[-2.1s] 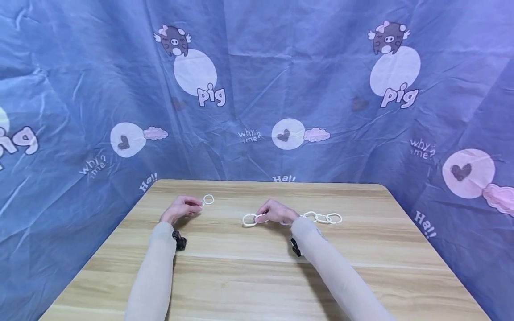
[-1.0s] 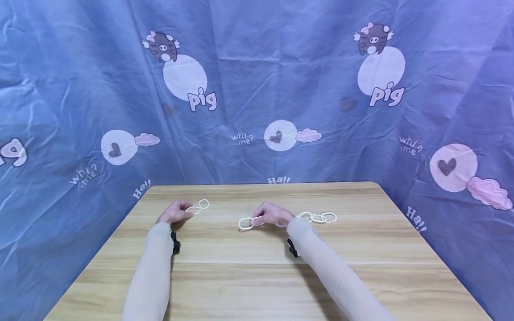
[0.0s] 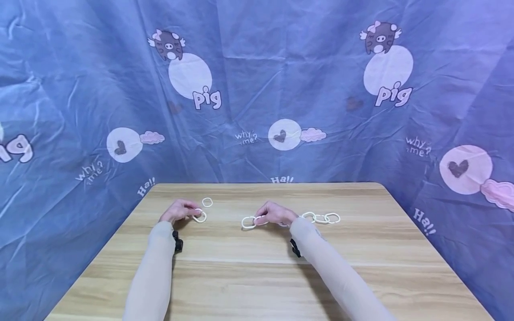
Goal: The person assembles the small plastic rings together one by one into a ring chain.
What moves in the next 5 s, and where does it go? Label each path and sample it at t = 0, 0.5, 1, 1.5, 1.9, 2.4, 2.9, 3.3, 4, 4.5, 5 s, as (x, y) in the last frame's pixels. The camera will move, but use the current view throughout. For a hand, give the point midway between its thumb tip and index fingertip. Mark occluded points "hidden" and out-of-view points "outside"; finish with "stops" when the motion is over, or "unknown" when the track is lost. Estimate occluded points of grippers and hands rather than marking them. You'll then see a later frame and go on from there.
small white plastic ring: (199, 216) (212, 213) (225, 213) (233, 214) (240, 216) (244, 222) (237, 219) stops
left hand: (204, 213) (216, 211) (229, 211) (238, 210) (246, 213) (251, 219) (243, 216) (241, 216) (239, 215) (227, 211) (211, 207)
right hand: (259, 225) (259, 226) (258, 226) (259, 226) (258, 226) (258, 226) (258, 226) (252, 223) stops

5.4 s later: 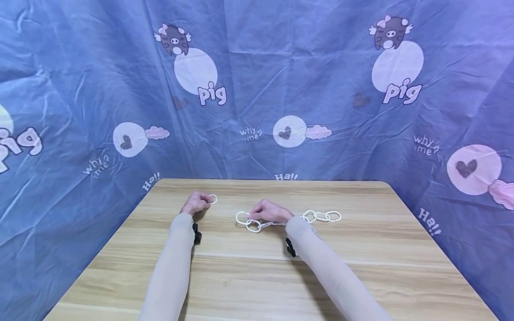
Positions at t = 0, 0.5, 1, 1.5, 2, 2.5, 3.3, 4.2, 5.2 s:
white plastic ring chain: (303, 217) (303, 217) (303, 217) (303, 217) (303, 216) (303, 216) (303, 217) (303, 218) (294, 226)
small white plastic ring: (212, 199) (212, 201) (213, 204) (215, 203) (222, 205) (229, 205) (239, 209) (240, 216) (229, 209)
left hand: (215, 206) (217, 201) (217, 207) (219, 205) (227, 201) (236, 201) (246, 205) (246, 213) (232, 206)
right hand: (253, 221) (254, 222) (254, 222) (254, 222) (254, 222) (253, 222) (253, 222) (253, 223) (271, 231)

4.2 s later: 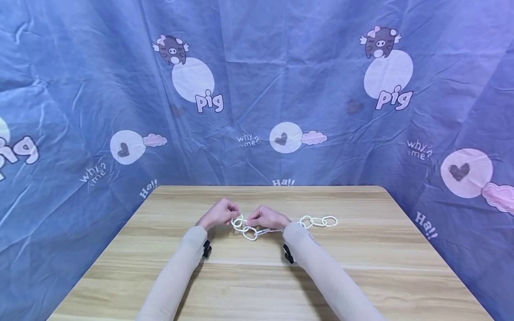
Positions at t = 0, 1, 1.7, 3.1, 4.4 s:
white plastic ring chain: (300, 222) (291, 231) (296, 229) (294, 216) (292, 212)
small white plastic ring: (241, 226) (238, 220) (241, 217) (238, 211) (237, 209)
small white plastic ring: (237, 221) (226, 214) (229, 213) (226, 209) (225, 210)
left hand: (243, 218) (229, 211) (231, 212) (226, 209) (225, 210)
right hand: (250, 228) (268, 237) (289, 232) (328, 225) (343, 215)

